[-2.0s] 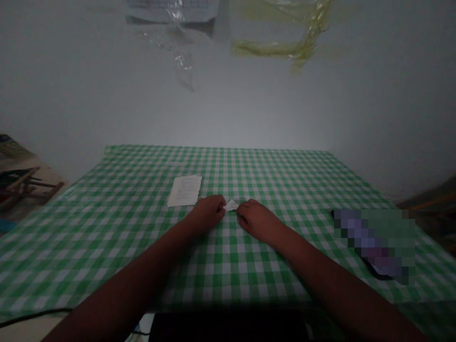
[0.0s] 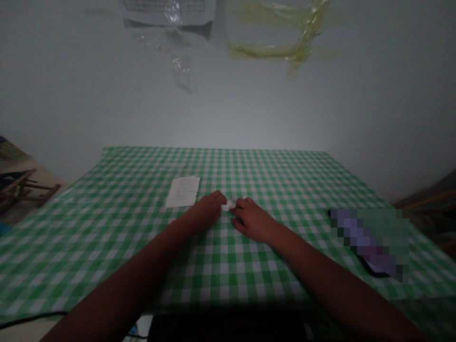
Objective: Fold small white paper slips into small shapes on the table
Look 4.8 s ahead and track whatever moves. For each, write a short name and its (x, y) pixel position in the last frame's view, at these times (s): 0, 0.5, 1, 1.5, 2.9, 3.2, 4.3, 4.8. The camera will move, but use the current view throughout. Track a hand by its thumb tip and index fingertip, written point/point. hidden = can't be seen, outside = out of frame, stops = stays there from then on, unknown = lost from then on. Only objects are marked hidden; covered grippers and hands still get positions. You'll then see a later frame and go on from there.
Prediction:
small folded white paper slip: (229, 205) (228, 206) (226, 207) (230, 206) (232, 210) (231, 211) (232, 212) (230, 216)
left hand: (218, 208)/(225, 207) (217, 212)/(225, 210) (221, 213)/(224, 206) (226, 211)/(228, 207) (233, 215)/(235, 209) (233, 215)/(234, 210) (227, 212)/(232, 208) (224, 215)/(231, 210)
right hand: (233, 222)/(231, 217) (233, 222)/(230, 217) (234, 220)/(228, 216) (236, 210)/(231, 206) (232, 206)/(232, 198) (232, 208)/(232, 198) (236, 209)/(230, 204) (239, 213)/(229, 212)

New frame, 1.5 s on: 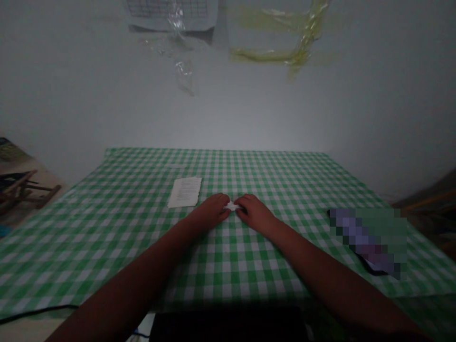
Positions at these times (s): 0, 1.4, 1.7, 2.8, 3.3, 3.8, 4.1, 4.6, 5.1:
small folded white paper slip: (232, 206) (233, 210) (233, 211) (234, 212) (232, 216) (231, 217) (230, 214) (231, 213) (232, 210)
right hand: (238, 210)/(233, 206) (234, 206)/(234, 199) (234, 208)/(234, 199) (238, 209)/(232, 204) (240, 213)/(231, 212) (237, 221)/(230, 221) (234, 222)/(231, 222) (236, 218)/(232, 216) (237, 212)/(233, 216)

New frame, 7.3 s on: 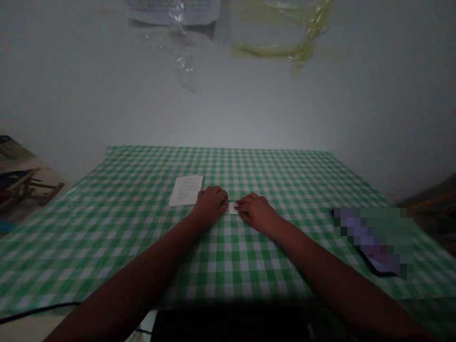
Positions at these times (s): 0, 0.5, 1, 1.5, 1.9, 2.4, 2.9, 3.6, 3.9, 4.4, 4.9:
left hand: (228, 202)/(227, 199) (228, 200)/(227, 199) (229, 209)/(229, 204) (228, 208)/(228, 205) (228, 215)/(232, 206) (230, 211)/(232, 206) (231, 211)/(232, 204) (230, 214)/(235, 209) stops

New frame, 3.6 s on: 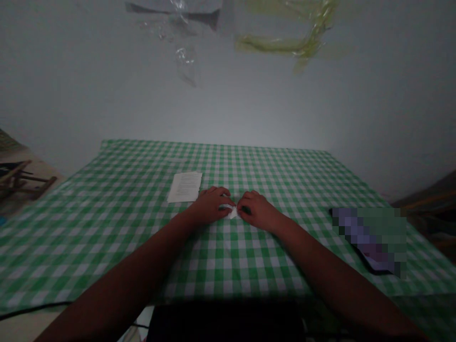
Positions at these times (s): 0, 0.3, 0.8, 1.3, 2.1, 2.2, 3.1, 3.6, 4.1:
small folded white paper slip: (232, 211) (231, 210) (232, 210) (233, 209) (231, 209) (231, 208) (232, 208) (233, 208) (235, 198)
left hand: (229, 211)/(234, 207) (228, 216)/(234, 207) (228, 218)/(235, 207) (228, 214)/(233, 206) (225, 209)/(226, 209) (225, 208)/(226, 208) (227, 204)/(224, 206) (228, 208)/(227, 208) (231, 200)/(228, 200)
right hand: (239, 211)/(238, 212) (236, 212)/(238, 212) (237, 218)/(237, 210) (235, 218)/(237, 209) (235, 210)/(235, 210) (236, 209)/(236, 209) (235, 204)/(234, 204) (236, 206)/(235, 206) (238, 199)/(238, 199)

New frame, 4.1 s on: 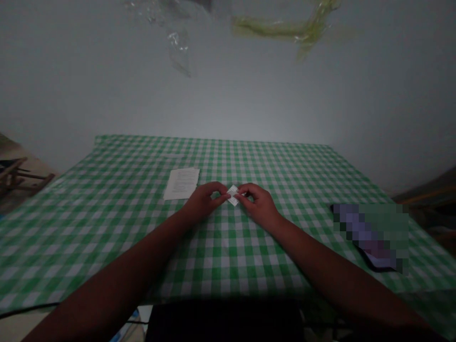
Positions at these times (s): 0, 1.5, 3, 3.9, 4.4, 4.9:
left hand: (230, 196)/(226, 197) (234, 197)/(229, 198) (235, 196)/(226, 195) (233, 197)/(226, 193) (238, 199)/(236, 199) (233, 194)/(231, 196)
right hand: (237, 196)/(237, 196) (240, 191)/(245, 195) (241, 189)/(247, 194) (241, 190)/(247, 193) (237, 195)/(244, 194) (236, 197)/(239, 196)

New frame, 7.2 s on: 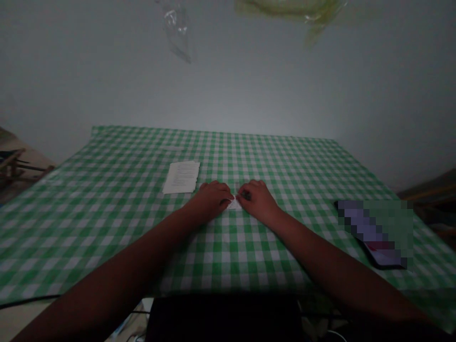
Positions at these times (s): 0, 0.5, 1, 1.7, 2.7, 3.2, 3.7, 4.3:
small folded white paper slip: (233, 203) (232, 203) (233, 203) (233, 202) (239, 193) (232, 195) (237, 192) (233, 194)
right hand: (237, 197)/(238, 197) (233, 198)/(241, 198) (234, 197)/(242, 197) (237, 201)/(235, 203) (249, 197)/(244, 193) (237, 204)/(238, 199) (244, 194)/(242, 193) (240, 198)/(237, 197)

